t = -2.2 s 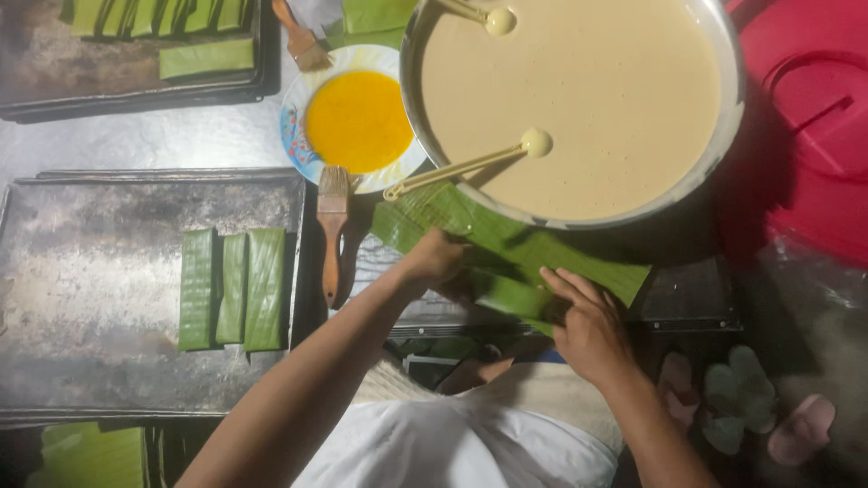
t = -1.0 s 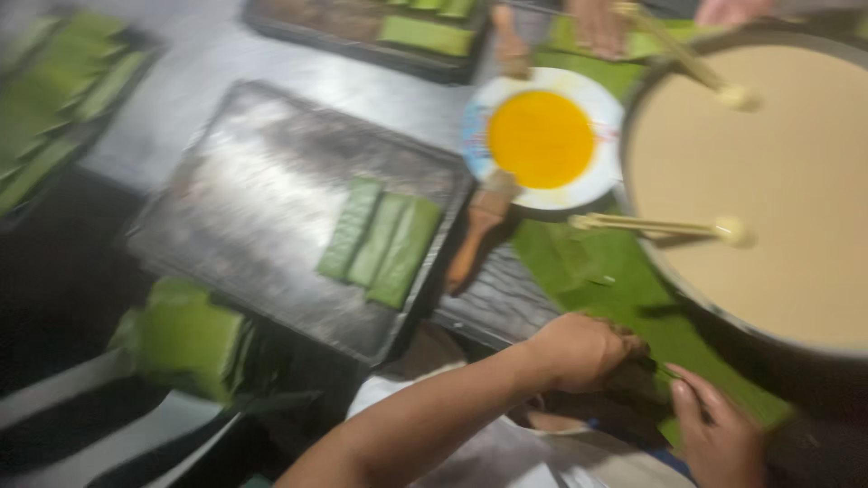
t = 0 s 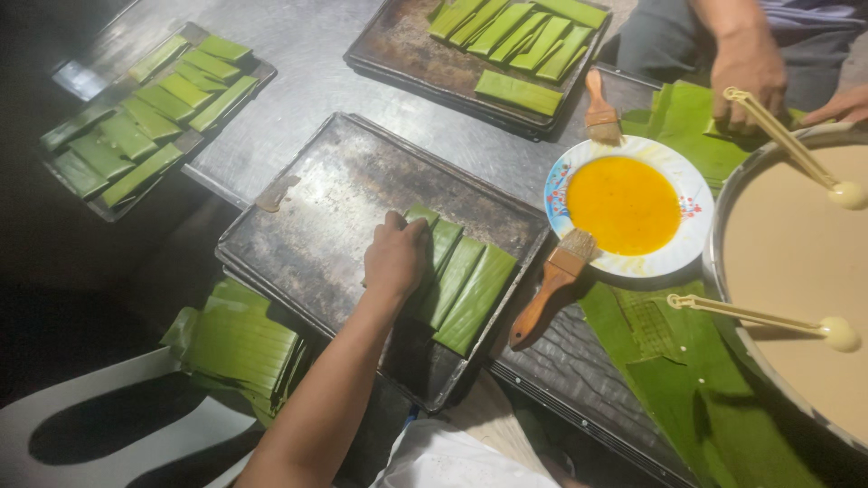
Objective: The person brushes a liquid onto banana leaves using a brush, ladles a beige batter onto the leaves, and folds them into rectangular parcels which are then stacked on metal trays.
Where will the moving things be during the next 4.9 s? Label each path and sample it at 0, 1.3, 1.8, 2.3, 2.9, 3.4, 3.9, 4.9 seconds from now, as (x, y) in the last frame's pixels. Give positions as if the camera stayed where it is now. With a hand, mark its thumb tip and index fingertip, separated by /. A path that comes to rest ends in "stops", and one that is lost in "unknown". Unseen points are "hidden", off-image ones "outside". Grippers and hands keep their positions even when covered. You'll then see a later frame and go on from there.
wooden-handled pastry brush: (555, 282) (555, 282) (555, 282) (555, 282) (572, 267) (670, 439) (681, 457) (579, 292)
yellow plastic ladle: (766, 319) (766, 319) (766, 319) (766, 319) (766, 319) (766, 319) (766, 319) (716, 234)
folded banana leaf parcel: (418, 233) (434, 259) stops
banana leaf wrapper with brown marks: (685, 380) (685, 380) (685, 380) (681, 371) (700, 411) (690, 414) (696, 406) (703, 410)
banana leaf wrapper: hidden (656, 462) (846, 481) outside hidden hidden hidden hidden
left hand: (429, 234)/(428, 226) (550, 293)/(552, 257) (624, 361)/(659, 336) (603, 375)/(613, 329) (564, 296)/(570, 268) (630, 476)/(641, 419) (634, 481)/(644, 449) (682, 225)/(675, 228)
right hand: (722, 486)/(732, 466) outside outside outside outside outside outside outside

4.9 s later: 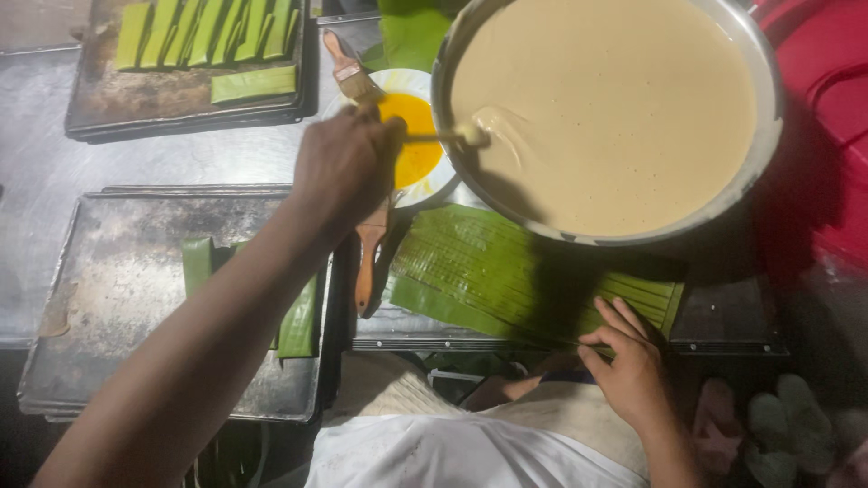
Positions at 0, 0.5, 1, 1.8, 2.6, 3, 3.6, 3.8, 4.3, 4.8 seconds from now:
yellow plastic ladle: (427, 137) (480, 299) (491, 192) stops
banana leaf wrapper with brown marks: (536, 278) (535, 280) (520, 301) (532, 302) (521, 313) (529, 319) (524, 310) (527, 322) (163, 271) (164, 273)
left hand: (390, 143)/(391, 148) (442, 308)/(442, 297) (467, 329)/(474, 294) (461, 305)/(462, 284) (520, 345)/(504, 293) (479, 293)/(481, 288) (510, 367)/(520, 313) (536, 360)/(543, 316) (190, 278)/(170, 257) (196, 270)/(193, 260)
right hand: (583, 349)/(587, 343) (582, 354)/(588, 343) (592, 368)/(596, 361) (609, 346)/(604, 322) (574, 346)/(569, 330) (568, 345)/(565, 333) (573, 348)/(561, 333) (580, 341)/(572, 323) (589, 311)/(599, 299) (591, 330)/(613, 305)

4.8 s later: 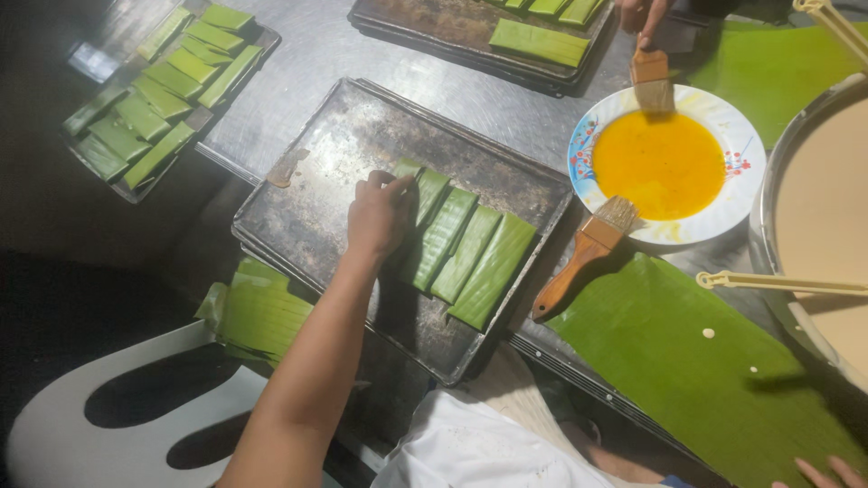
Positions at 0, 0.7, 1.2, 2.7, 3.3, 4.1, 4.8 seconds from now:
wooden-handled pastry brush: (587, 252) (591, 219) (664, 390) (596, 256) stops
yellow plastic ladle: (800, 285) (800, 285) (800, 285) (777, 267) outside (813, 281) (813, 281)
banana leaf wrapper: (712, 369) (712, 369) (759, 412) (762, 401) (769, 416) (730, 391) (758, 426)
left hand: (413, 196)/(413, 185) (583, 247)/(598, 219) (648, 420)/(646, 383) (750, 245)/(726, 239) (811, 323)/(812, 312) (649, 304)/(679, 288) (728, 485)/(762, 408)
right hand: (764, 462)/(800, 448) outside outside outside outside outside/(852, 473) outside/(824, 482)

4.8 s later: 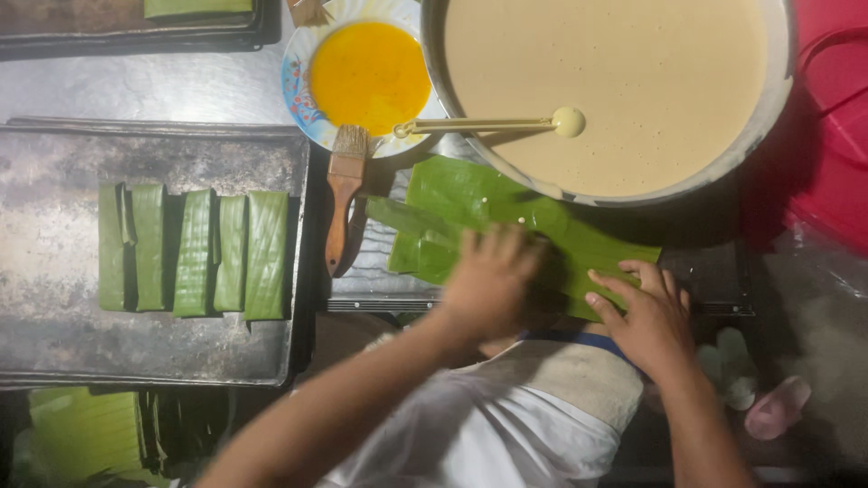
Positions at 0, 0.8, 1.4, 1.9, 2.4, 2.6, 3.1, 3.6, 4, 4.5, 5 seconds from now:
wooden-handled pastry brush: (342, 194) (342, 194) (342, 194) (342, 194) (342, 194) (342, 194) (342, 194) (342, 194) (332, 183) (367, 167) (502, 225)
banana leaf wrapper: (536, 264) (520, 265) (533, 267) (539, 270) (536, 275) (527, 283) (79, 225) (104, 226) (87, 250) stops
banana leaf wrapper: (515, 210) (515, 210) (515, 210) (515, 210) (515, 210) (515, 210) (515, 210) (515, 210) (515, 210) (515, 210) (543, 263)
left hand: (533, 322)/(531, 249) (476, 253)/(465, 232) (492, 236)/(498, 219) (536, 338)/(541, 262) (529, 332)/(534, 275) (506, 299)/(527, 263) (55, 230)/(33, 205) (115, 239)/(105, 214) (337, 234)/(319, 196) (375, 190)/(374, 165) (490, 263)/(484, 257)
right hand: (588, 304)/(594, 278) (563, 299)/(563, 282) (564, 296)/(561, 281) (567, 302)/(571, 293) (576, 307)/(574, 281) (591, 286)/(589, 275) unknown

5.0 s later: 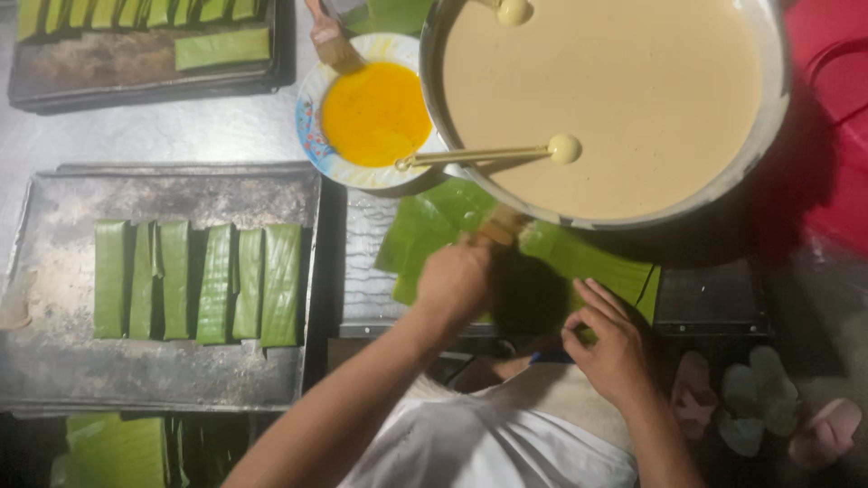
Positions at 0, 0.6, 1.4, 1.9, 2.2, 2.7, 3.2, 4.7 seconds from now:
wooden-handled pastry brush: (494, 236) (348, 192) (349, 210) stops
yellow plastic ladle: (491, 155) (491, 155) (433, 140) (461, 277) (502, 150) (491, 156) stops
banana leaf wrapper: (536, 271) (530, 258) (525, 261) (526, 268) (525, 268) (513, 274) (520, 262) (506, 287)
left hand: (484, 273)/(479, 268) (353, 224)/(352, 201) (385, 117)/(375, 129) (416, 301)/(414, 290) (470, 174)/(479, 150) (422, 248)/(425, 235) (450, 248)/(459, 200) (465, 262)/(462, 252)
right hand: (567, 330)/(575, 325) (567, 326)/(576, 323) (570, 325)/(579, 321) (570, 333)/(577, 325) (573, 333)/(579, 325) (589, 290)/(595, 284) (590, 292)/(595, 252) (560, 315)/(552, 294)

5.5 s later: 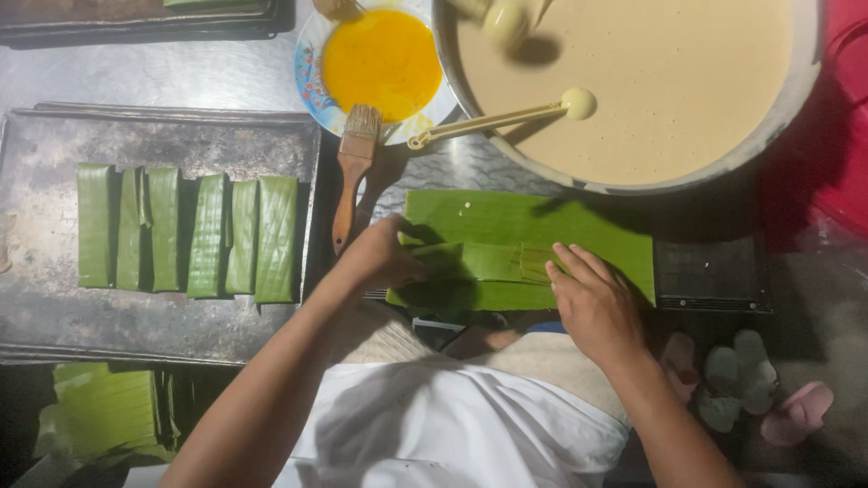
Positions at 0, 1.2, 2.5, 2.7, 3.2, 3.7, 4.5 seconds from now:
wooden-handled pastry brush: (353, 172) (353, 172) (353, 172) (353, 172) (355, 153) (480, 271) (515, 215)
banana leaf wrapper: (488, 263) (507, 253) (94, 167) (67, 210) (78, 223) stops
left hand: (432, 267)/(422, 228) (519, 322)/(523, 249) (104, 179)/(101, 166) (126, 159)/(100, 139) (363, 180)/(355, 145) (463, 305)/(457, 278) (509, 256)/(514, 232)
right hand: (557, 287)/(551, 267) (548, 289)/(547, 269) (585, 282)/(598, 262) (589, 293)/(601, 268) (594, 312)/(601, 304) (578, 298)/(582, 293) (582, 299)/(586, 296)

